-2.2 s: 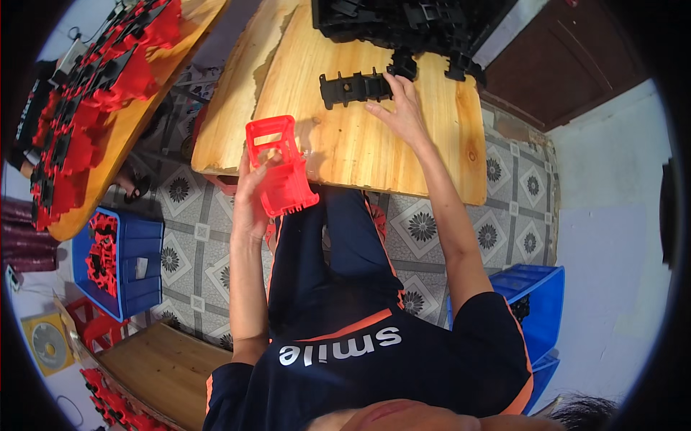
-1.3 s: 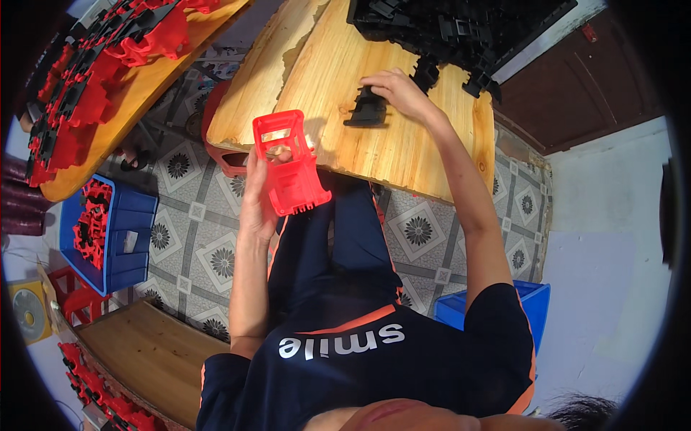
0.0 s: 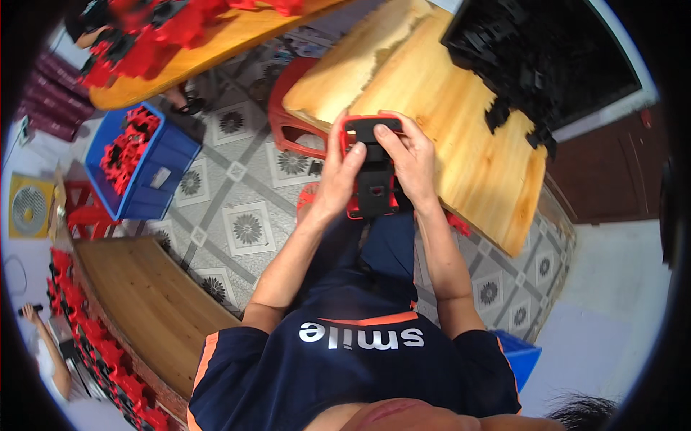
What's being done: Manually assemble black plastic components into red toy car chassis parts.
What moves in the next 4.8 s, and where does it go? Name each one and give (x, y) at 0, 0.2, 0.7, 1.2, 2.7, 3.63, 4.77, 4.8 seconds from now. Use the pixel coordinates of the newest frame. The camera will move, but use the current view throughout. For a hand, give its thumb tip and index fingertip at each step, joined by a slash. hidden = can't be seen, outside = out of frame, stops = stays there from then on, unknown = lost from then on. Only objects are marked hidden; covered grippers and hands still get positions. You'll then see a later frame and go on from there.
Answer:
red toy car body: (350, 156) (350, 150) (177, 175) (173, 391) hidden hidden hidden hidden
black plastic chassis plate: (373, 170) (357, 152) (188, 173) (161, 398) hidden hidden hidden hidden
left hand: (361, 145)/(345, 115) (350, 135)/(326, 96) (178, 182)/(120, 190) (150, 404)/(149, 400) (474, 215)/(493, 188) (477, 232)/(480, 196) (480, 223)/(497, 194) (480, 223)/(498, 193)
right hand: (380, 128)/(380, 118) (385, 119)/(372, 92) (234, 195)/(221, 144) (254, 194)/(238, 178) (475, 261)/(473, 261) (491, 144)/(502, 144) (549, 235)/(556, 241) (556, 245)/(564, 251)

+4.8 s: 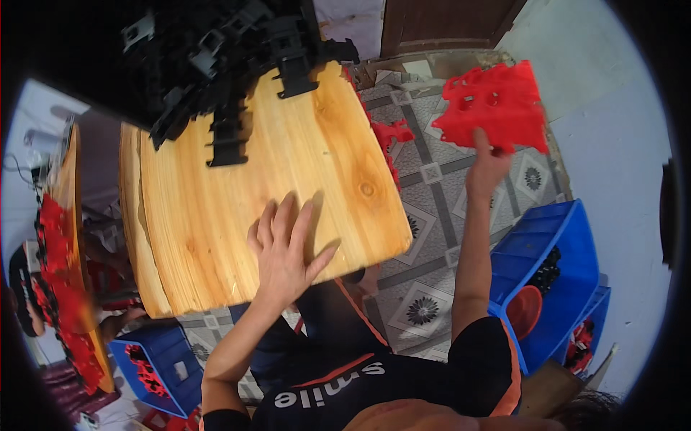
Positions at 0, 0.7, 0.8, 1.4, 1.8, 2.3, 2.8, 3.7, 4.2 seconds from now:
red toy car body: (395, 133) (395, 133) (395, 133) (436, 124) (441, 137) (297, 284) (234, 327) stops
black plastic chassis plate: (228, 138) (228, 138) (228, 138) (228, 138) (228, 138) (228, 138) (238, 187) (286, 243) (285, 241)
red toy car body: (518, 105) (184, 197) (179, 192) stops
red toy car body: (490, 107) (168, 209) stops
red toy car body: (460, 110) (151, 223) (151, 231) stops
left hand: (332, 250)/(310, 206) (170, 251)/(156, 231) (164, 254)/(141, 245) (319, 258)/(299, 231) (315, 256)/(299, 227) (314, 316)/(229, 281) (213, 329)/(205, 309) stops
right hand: (476, 130)/(495, 119) (278, 320)/(268, 304) (309, 316)/(300, 303) (423, 144)/(430, 132) (451, 146)/(457, 141) (295, 242)/(286, 227) (260, 180)/(253, 164) (299, 256)/(301, 241) (298, 220)/(281, 209)

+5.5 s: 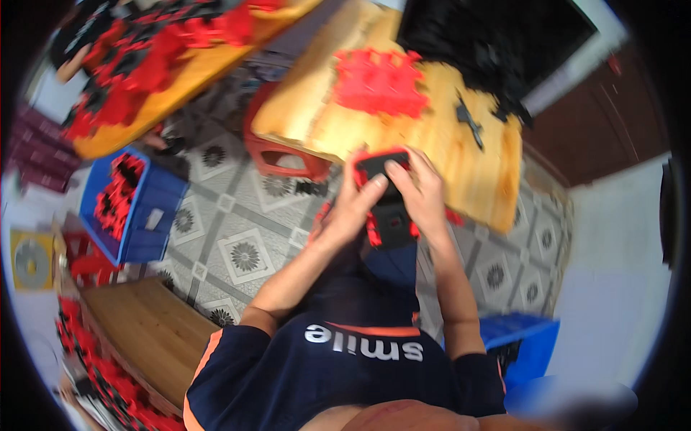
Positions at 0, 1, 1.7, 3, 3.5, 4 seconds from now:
red toy car body: (375, 205) (84, 161) (68, 166) hidden hidden hidden
black plastic chassis plate: (389, 200) (67, 163) (54, 169) hidden hidden hidden
red toy car body: (406, 86) (406, 86) (406, 86) (406, 86) (417, 88) (445, 106)
red toy car body: (378, 83) (378, 83) (378, 83) (378, 83) (387, 81) (397, 76)
red toy car body: (350, 80) (350, 80) (350, 80) (350, 80) (360, 74) (374, 69)
left hand: (383, 179)/(359, 146) (65, 159)/(67, 157) (50, 168)/(50, 165) unknown
right hand: (391, 166)/(394, 150) (106, 115)/(98, 100) (77, 105)/(77, 103) outside (418, 113)/(429, 96) (441, 132)/(449, 122)

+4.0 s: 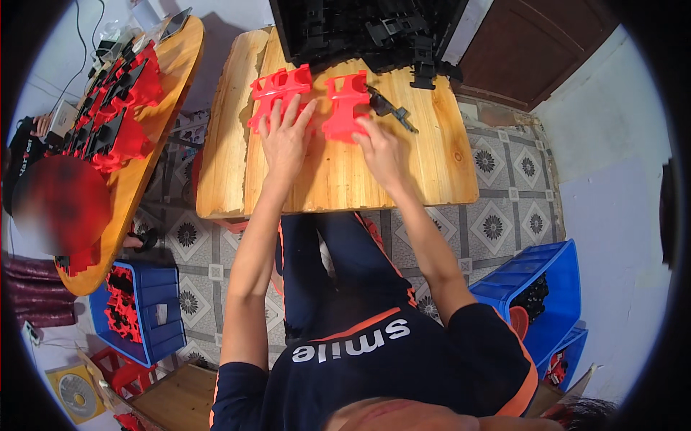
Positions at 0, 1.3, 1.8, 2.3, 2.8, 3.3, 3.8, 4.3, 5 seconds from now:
red toy car body: (347, 107) (294, 217) (294, 230) (292, 239) (289, 222) (261, 243) (61, 292) (61, 213) hidden
black plastic chassis plate: (391, 110) (313, 190) (322, 208) (314, 220) (306, 198) (291, 208) (52, 300) (50, 211) hidden
left hand: (308, 126)/(308, 98) (284, 215)/(269, 185) (298, 226)/(267, 186) (273, 201)/(276, 178) (259, 191)/(262, 176) (285, 254)/(217, 211) (50, 304)/(52, 310) (39, 236)/(49, 229) (246, 185)/(220, 158)
right hand: (354, 135)/(358, 121) (311, 236)/(304, 223) (312, 221)/(315, 188) (292, 196)/(287, 179) (284, 179)/(276, 166) (262, 204)/(252, 179) (297, 218)/(287, 203) (376, 214)/(371, 202) (313, 112)/(319, 96)

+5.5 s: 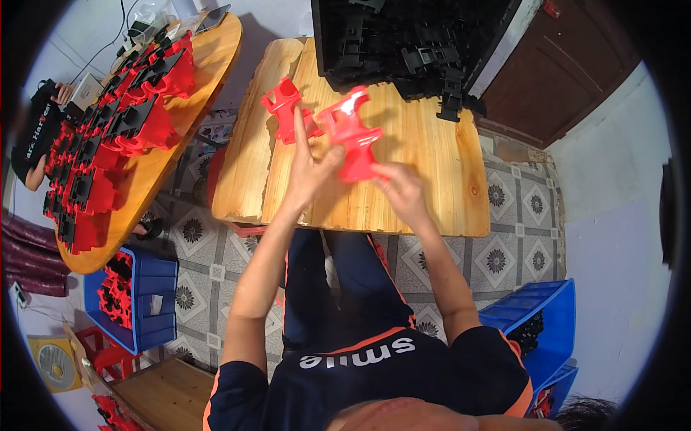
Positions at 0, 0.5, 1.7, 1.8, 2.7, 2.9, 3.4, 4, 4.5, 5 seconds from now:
red toy car body: (351, 135) (306, 231) (287, 254) (291, 259) (194, 309) (153, 310) (68, 240) hidden hidden hidden
black plastic chassis plate: hidden hidden (308, 235) (318, 241) (221, 285) (165, 294) (54, 241) hidden hidden hidden
red toy car body: (289, 111) (289, 111) (289, 111) (289, 111) (289, 111) (289, 111) (289, 111) (289, 111) (272, 157) (275, 226)
left hand: (337, 145)/(302, 109) (280, 235)/(275, 205) (296, 241)/(260, 206) (294, 236)/(267, 203) (189, 280)/(176, 263) (125, 305)/(128, 281) (42, 251)/(45, 243) (52, 292)/(49, 298) (284, 157)/(251, 148) (241, 251)/(265, 208)
right hand: (377, 173)/(375, 162) (355, 37)/(350, 32) (310, 227)/(319, 206) (301, 206)/(305, 188) (206, 282)/(198, 222) (215, 325)/(181, 252) (350, 254)/(345, 234) (321, 193)/(322, 173) (288, 193)/(282, 180) (361, 76)/(361, 59)

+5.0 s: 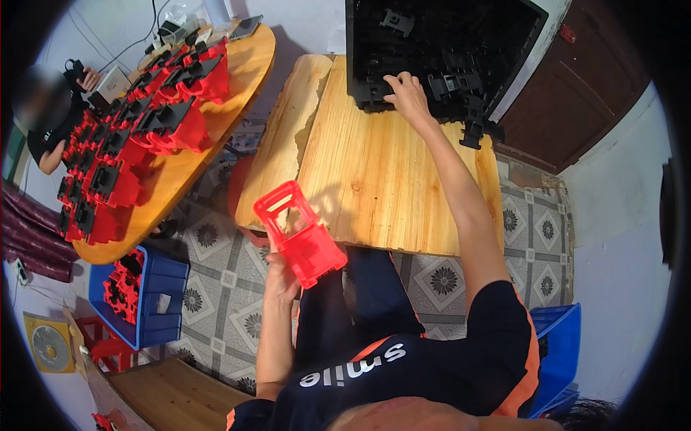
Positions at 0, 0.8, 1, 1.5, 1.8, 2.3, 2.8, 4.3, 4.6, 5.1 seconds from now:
red toy car body: (300, 235) (295, 249) (304, 241) (301, 252) (303, 265) (314, 267) (231, 251) hidden hidden hidden
black plastic chassis plate: (375, 92) (387, 189) (353, 204) (310, 239) (314, 256) (315, 267) (228, 259) hidden hidden hidden
left hand: (267, 257)/(289, 216) (269, 251)/(262, 230) (291, 252)/(254, 231) (296, 263)/(253, 229) (301, 260)/(259, 229) (274, 248)/(276, 240) (259, 299)/(183, 280) (83, 374)/(90, 390) (345, 220)/(335, 202) (435, 227)/(437, 195)
right hand: (389, 95)/(389, 78) (386, 180)/(378, 174) (368, 219)/(373, 205) (324, 260)/(335, 246) (317, 245)/(326, 222) (287, 234)/(279, 224) (246, 277)/(231, 238) (327, 326)/(320, 312) (402, 303)/(403, 293) (438, 241)/(459, 234)

